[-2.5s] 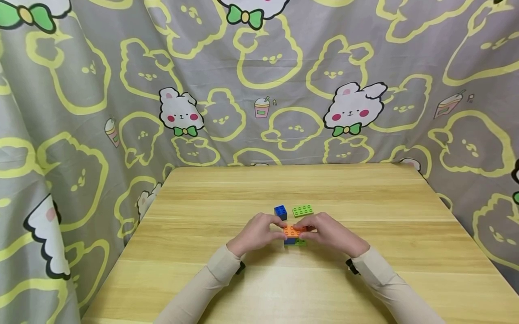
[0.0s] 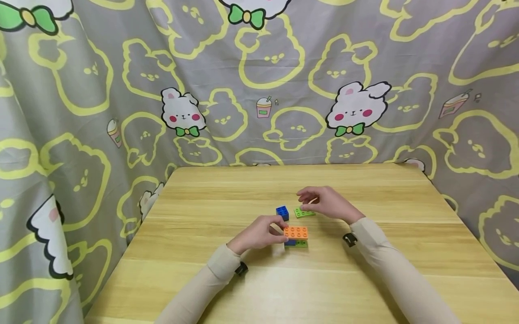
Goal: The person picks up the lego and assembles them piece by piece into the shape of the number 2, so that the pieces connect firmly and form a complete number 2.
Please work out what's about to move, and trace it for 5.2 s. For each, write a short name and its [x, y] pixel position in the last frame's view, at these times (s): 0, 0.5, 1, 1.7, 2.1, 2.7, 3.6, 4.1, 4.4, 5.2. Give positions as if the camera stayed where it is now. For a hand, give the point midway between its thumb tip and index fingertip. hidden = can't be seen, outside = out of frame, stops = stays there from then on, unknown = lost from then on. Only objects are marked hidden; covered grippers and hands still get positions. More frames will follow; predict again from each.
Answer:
blue square lego brick: [282, 212] [282, 212] [282, 212] [280, 212] [283, 212] [291, 211] [296, 215] [296, 221] [297, 224] [297, 226]
right hand: [299, 203] [286, 206] [281, 211] [281, 214] [283, 213] [291, 210] [297, 214] [298, 220] [299, 223] [297, 226]

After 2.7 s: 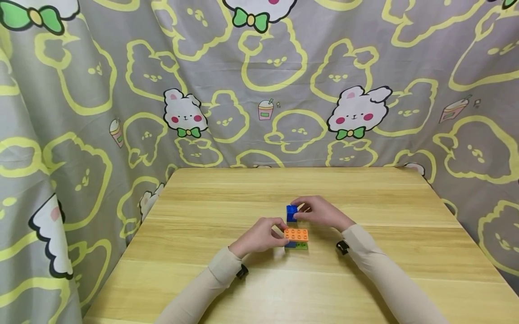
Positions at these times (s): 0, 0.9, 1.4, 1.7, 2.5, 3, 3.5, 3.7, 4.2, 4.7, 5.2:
blue square lego brick: [292, 213] [297, 217] [298, 222] [299, 225] [299, 228] stops
right hand: [293, 212] [299, 216] [299, 222] [300, 225] [298, 228] [301, 229] [301, 230] stops

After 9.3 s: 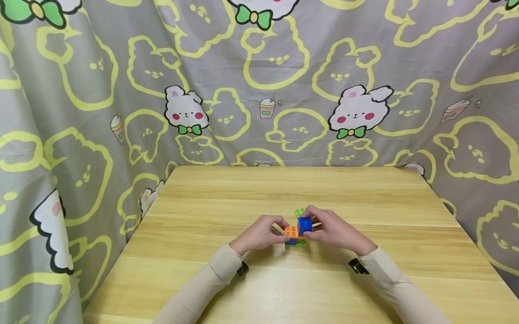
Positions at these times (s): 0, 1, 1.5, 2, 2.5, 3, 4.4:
right hand: [302, 230] [302, 232] [302, 232] [302, 232] [302, 232] [302, 232] [311, 218]

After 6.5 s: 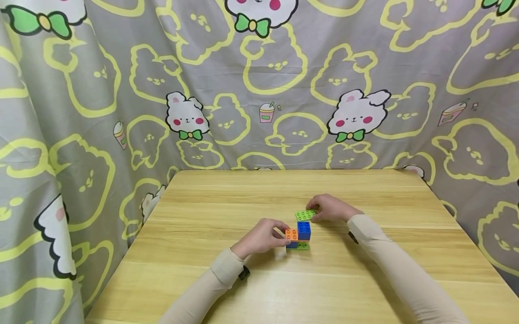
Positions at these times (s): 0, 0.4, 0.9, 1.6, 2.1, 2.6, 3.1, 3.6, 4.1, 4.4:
lime green lego plate: [305, 215] [305, 215] [305, 212] [301, 208] [297, 209] [296, 215] [297, 219] [298, 222] stops
left hand: [292, 240] [292, 240] [291, 237] [285, 214] [285, 211] [289, 215] [290, 221] [290, 225] stops
right hand: [309, 217] [310, 217] [311, 215] [307, 212] [303, 214] [301, 219] [302, 223] [303, 226] stops

